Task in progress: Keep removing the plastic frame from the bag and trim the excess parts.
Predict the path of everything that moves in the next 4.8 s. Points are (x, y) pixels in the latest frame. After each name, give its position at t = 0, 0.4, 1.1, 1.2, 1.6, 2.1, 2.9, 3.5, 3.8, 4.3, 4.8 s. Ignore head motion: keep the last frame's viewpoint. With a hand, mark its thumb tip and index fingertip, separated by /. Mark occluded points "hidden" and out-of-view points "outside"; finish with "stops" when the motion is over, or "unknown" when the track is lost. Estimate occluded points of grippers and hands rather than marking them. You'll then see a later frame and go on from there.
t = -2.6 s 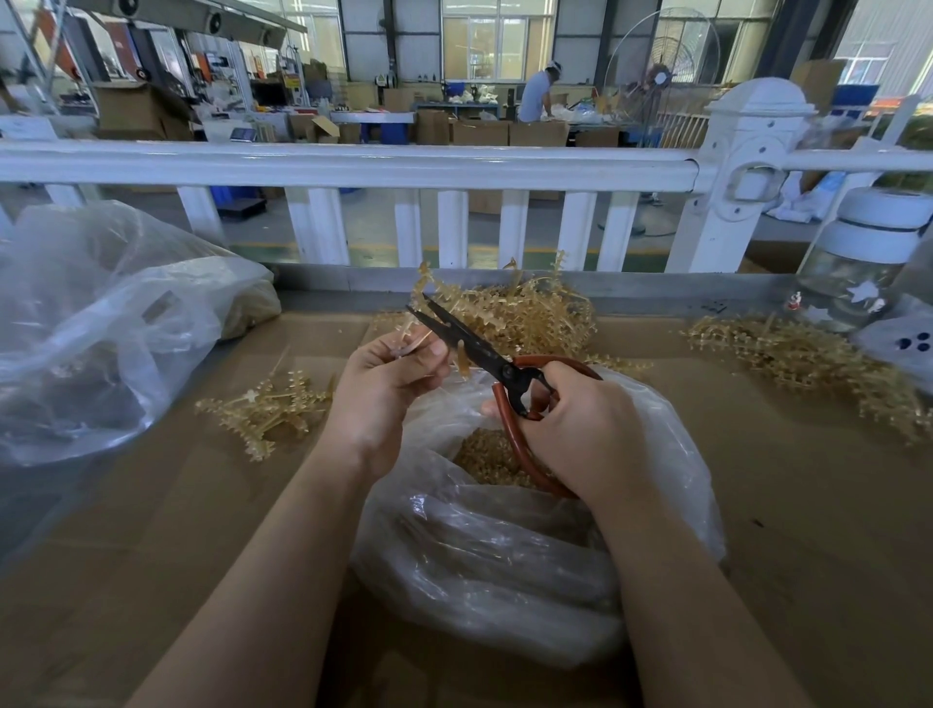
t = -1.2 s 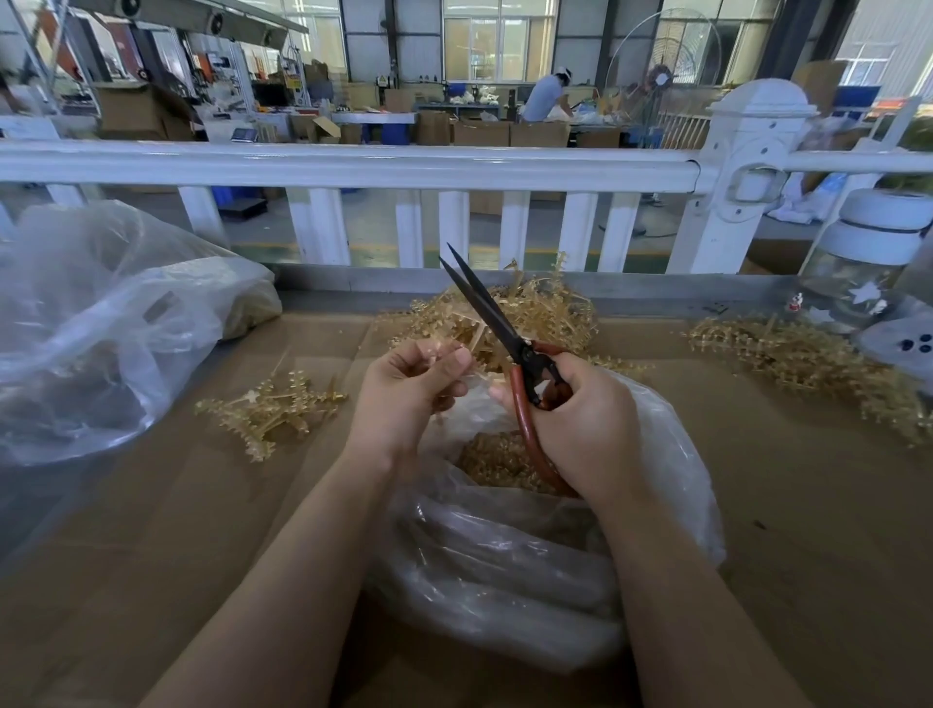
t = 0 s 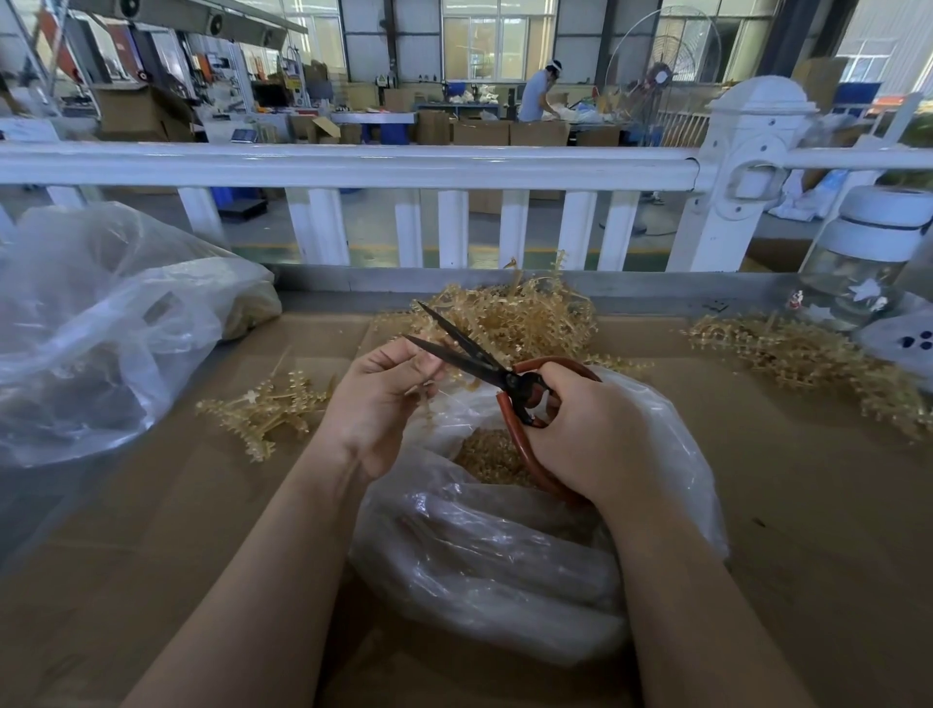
red-handled scissors: (512, 382) (511, 379) (510, 376) (511, 377) (510, 377) (543, 349) (536, 347) (517, 375) (515, 373) (512, 371) (526, 354)
golden branched plastic frame: (437, 377) (436, 385) (439, 386) (440, 387) (441, 384) (446, 346) (465, 394) (457, 398) (460, 395) (462, 393) (462, 374)
left hand: (442, 360)/(441, 360) (450, 357)/(456, 353) (450, 356)/(452, 352) (450, 355)/(453, 352) (450, 353)/(451, 351) (421, 328)/(426, 347) (453, 348)/(454, 356) (446, 347)/(460, 346) (460, 348)/(468, 352) (462, 350)/(470, 350) (431, 334)/(435, 338)
right hand: (507, 392)/(522, 393) (502, 390)/(529, 403) (500, 389)/(533, 403) (501, 392)/(530, 403) (501, 395)/(535, 411) (530, 368)/(539, 389) (505, 363)/(518, 373) (506, 389)/(523, 386) (504, 389)/(527, 399) (505, 388)/(527, 403) (514, 374)/(534, 400)

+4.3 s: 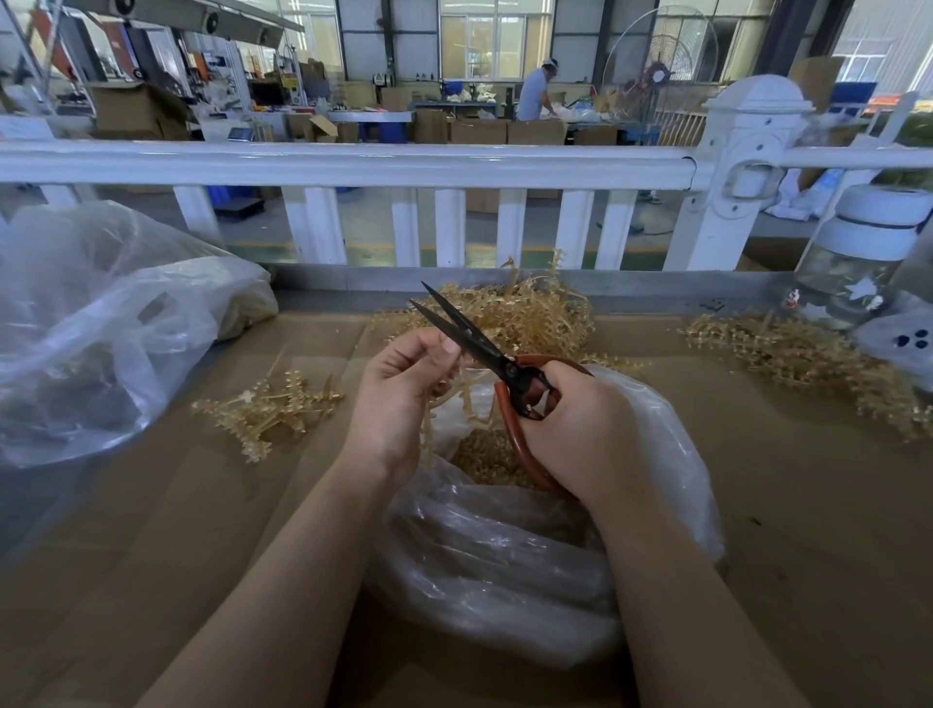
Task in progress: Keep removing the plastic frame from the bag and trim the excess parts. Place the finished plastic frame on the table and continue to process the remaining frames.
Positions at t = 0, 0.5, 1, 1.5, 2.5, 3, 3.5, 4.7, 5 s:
red-handled scissors: (509, 371) (523, 354) (556, 340) (565, 337) (513, 372) (526, 357) stops
golden branched plastic frame: (458, 393) (458, 373) (456, 329) (436, 325) (240, 418) stops
left hand: (458, 350)/(466, 349) (427, 334)/(431, 337) (411, 326)/(417, 325) (387, 322)/(394, 321) (251, 390)/(230, 383) (462, 344)/(466, 322) (473, 373)/(448, 345) (495, 378)/(454, 360) (433, 306)/(436, 320)
right hand: (501, 387)/(524, 403) (511, 373)/(531, 399) (532, 357)/(540, 380) (534, 356)/(543, 375) (506, 382)/(530, 416) (516, 369)/(529, 397) (512, 373)/(523, 395) (515, 371)/(535, 408) (517, 370)/(528, 395)

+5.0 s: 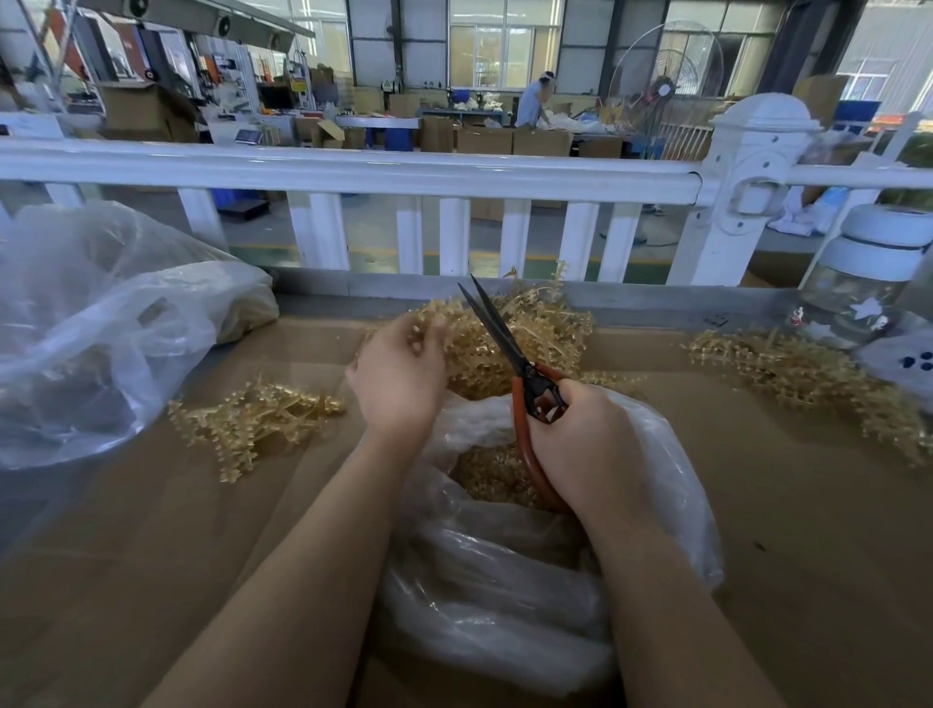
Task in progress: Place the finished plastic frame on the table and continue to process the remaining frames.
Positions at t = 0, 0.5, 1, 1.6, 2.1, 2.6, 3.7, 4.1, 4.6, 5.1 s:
red-handled scissors: (528, 374) (535, 371) (555, 353) (551, 353) (564, 350) (549, 347) (530, 365) (506, 385) stops
golden branched plastic frame: (436, 328) (435, 322) (448, 336) (470, 336) (472, 351) (483, 344) (414, 329) (394, 324) stops
left hand: (436, 315)/(438, 330) (412, 301)/(427, 311) (418, 323)/(436, 328) (447, 332)/(461, 332) (517, 394)/(518, 384) (503, 383)/(501, 387) (458, 361)/(457, 352) (450, 360)/(449, 357) stops
right hand: (519, 383)/(530, 408) (521, 377)/(534, 412) (519, 373)/(524, 402) (507, 381)/(508, 386) (515, 380)/(520, 384) (494, 394)/(506, 373) (493, 393)/(519, 388) (469, 418)/(504, 396) (468, 422)/(510, 408) (468, 423)/(509, 409)

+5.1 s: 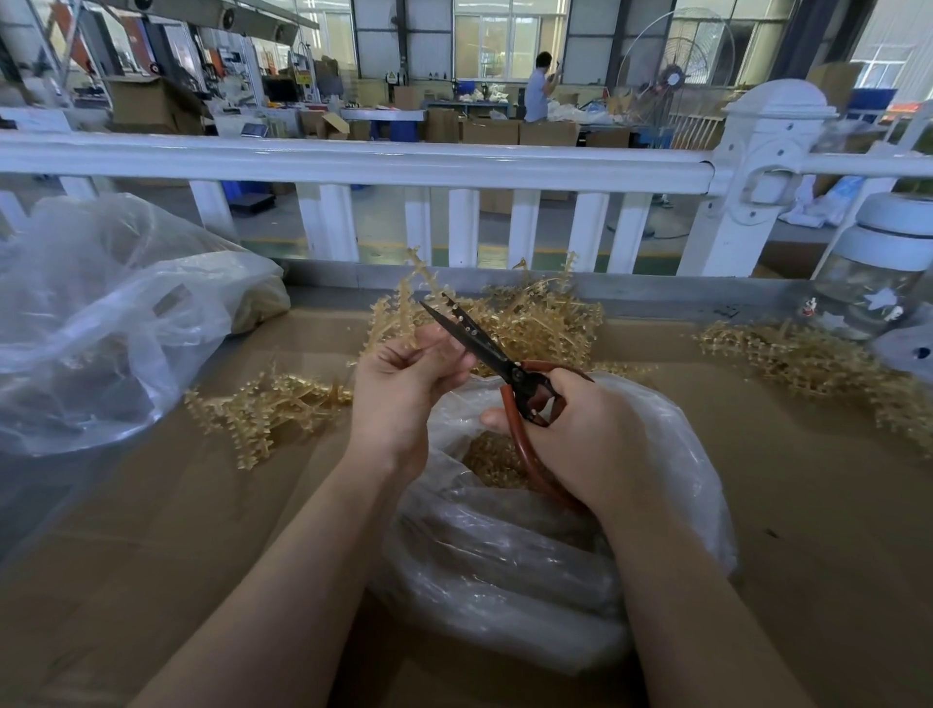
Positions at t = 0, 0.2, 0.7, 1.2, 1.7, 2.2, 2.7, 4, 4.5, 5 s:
red-handled scissors: (515, 375) (513, 377) (518, 373) (515, 373) (517, 370) (520, 368) (519, 368) (555, 342) stops
golden branched plastic frame: (410, 311) (411, 312) (425, 314) (426, 313) (432, 316) (443, 319) (441, 320) (487, 340) (486, 365) (485, 394)
left hand: (463, 345)/(465, 342) (459, 345)/(465, 343) (469, 353)/(474, 351) (467, 350)/(472, 346) (474, 353)/(474, 344) (481, 353)/(477, 343) (482, 354)/(479, 342) (512, 375)/(507, 375) (507, 356)/(488, 325) (503, 368)/(500, 377)
right hand: (481, 411)/(521, 398) (480, 409)/(522, 397) (487, 410)/(527, 394) (485, 410)/(520, 394) (483, 406)/(520, 396) (485, 402)/(528, 404) (487, 403)/(523, 402) (521, 373)/(517, 385) (519, 375)/(513, 391) (515, 378)/(516, 391)

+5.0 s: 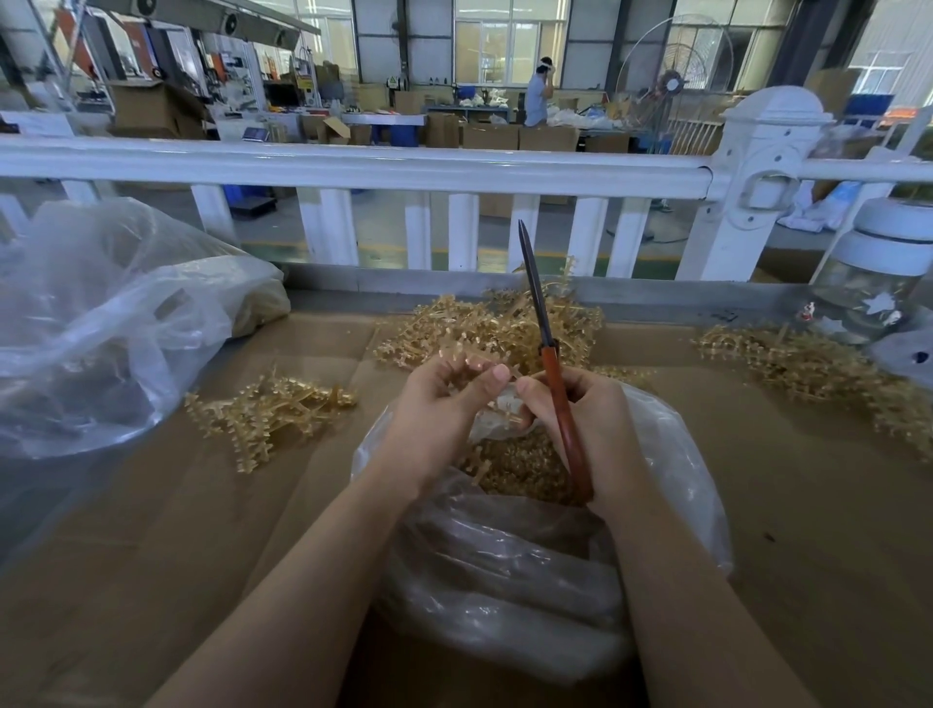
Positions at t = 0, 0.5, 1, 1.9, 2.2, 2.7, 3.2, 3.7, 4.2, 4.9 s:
red-handled scissors: (550, 349) (550, 347) (544, 351) (524, 381) stops
golden branched plastic frame: (485, 397) (490, 408) (491, 406) (466, 403) (467, 403) (466, 403) (464, 405) (466, 404) (465, 404) (453, 400)
left hand: (503, 371)/(500, 380) (503, 372)/(501, 379) (490, 366)/(494, 383) (466, 353)/(482, 351) (466, 350)/(479, 348) (464, 347)/(475, 356) (462, 358)/(467, 363) (466, 364)/(481, 359) (468, 363)/(472, 368) (449, 350)/(467, 346)
right hand: (515, 381)/(516, 394) (515, 376)/(517, 388) (512, 382)/(512, 400) (489, 415)/(521, 388) (489, 415)/(522, 388) (489, 412)/(522, 392) (487, 410)/(524, 391) (487, 415)/(520, 391) (482, 416)/(525, 414) (487, 416)/(519, 384)

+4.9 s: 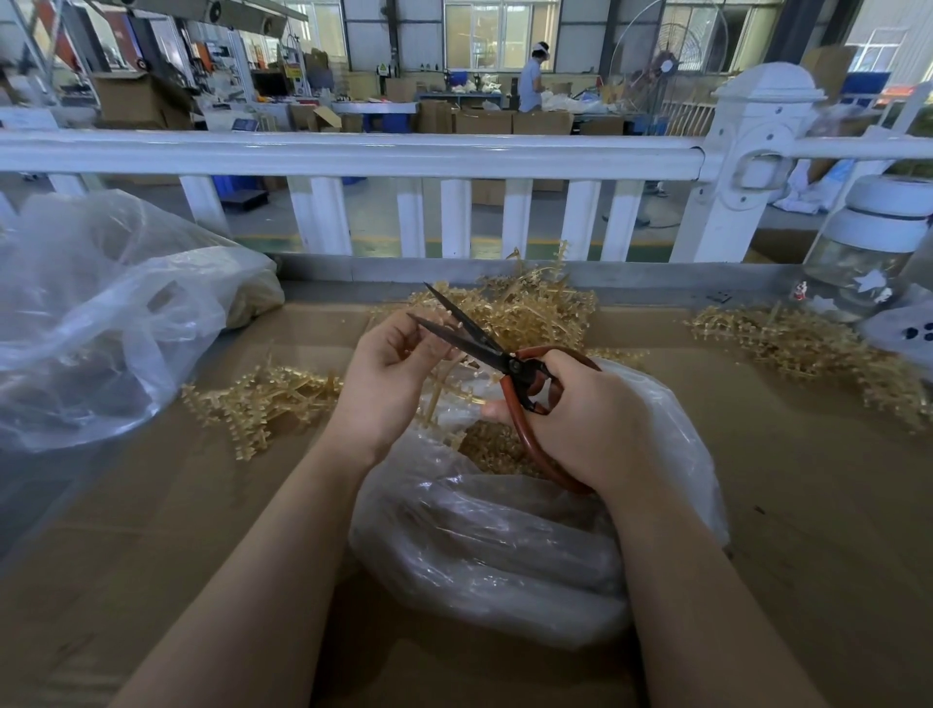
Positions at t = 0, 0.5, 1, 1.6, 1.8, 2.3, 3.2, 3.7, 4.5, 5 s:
red-handled scissors: (515, 366) (524, 356) (515, 365) (516, 366) (514, 365) (515, 366) (511, 364) (525, 351) (580, 318) (568, 321)
golden branched plastic frame: (448, 385) (443, 380) (455, 387) (456, 388) (455, 388) (453, 389) (455, 389) (461, 388) (498, 330) (460, 314)
left hand: (443, 336)/(460, 331) (431, 328)/(431, 343) (453, 344)/(466, 338) (460, 348)/(469, 344) (461, 349)/(473, 346) (446, 334)/(467, 347) (442, 335)/(464, 346) (455, 340)/(473, 359) (506, 382)/(510, 370) (481, 348)/(486, 349)
right hand: (482, 399)/(513, 369) (494, 383)/(537, 383) (487, 390)/(525, 382) (483, 397)/(520, 383) (481, 398)/(518, 388) (480, 397)/(511, 376) (482, 397)/(516, 390) (487, 379)/(505, 384) (533, 346)/(538, 357) (528, 340)/(531, 354)

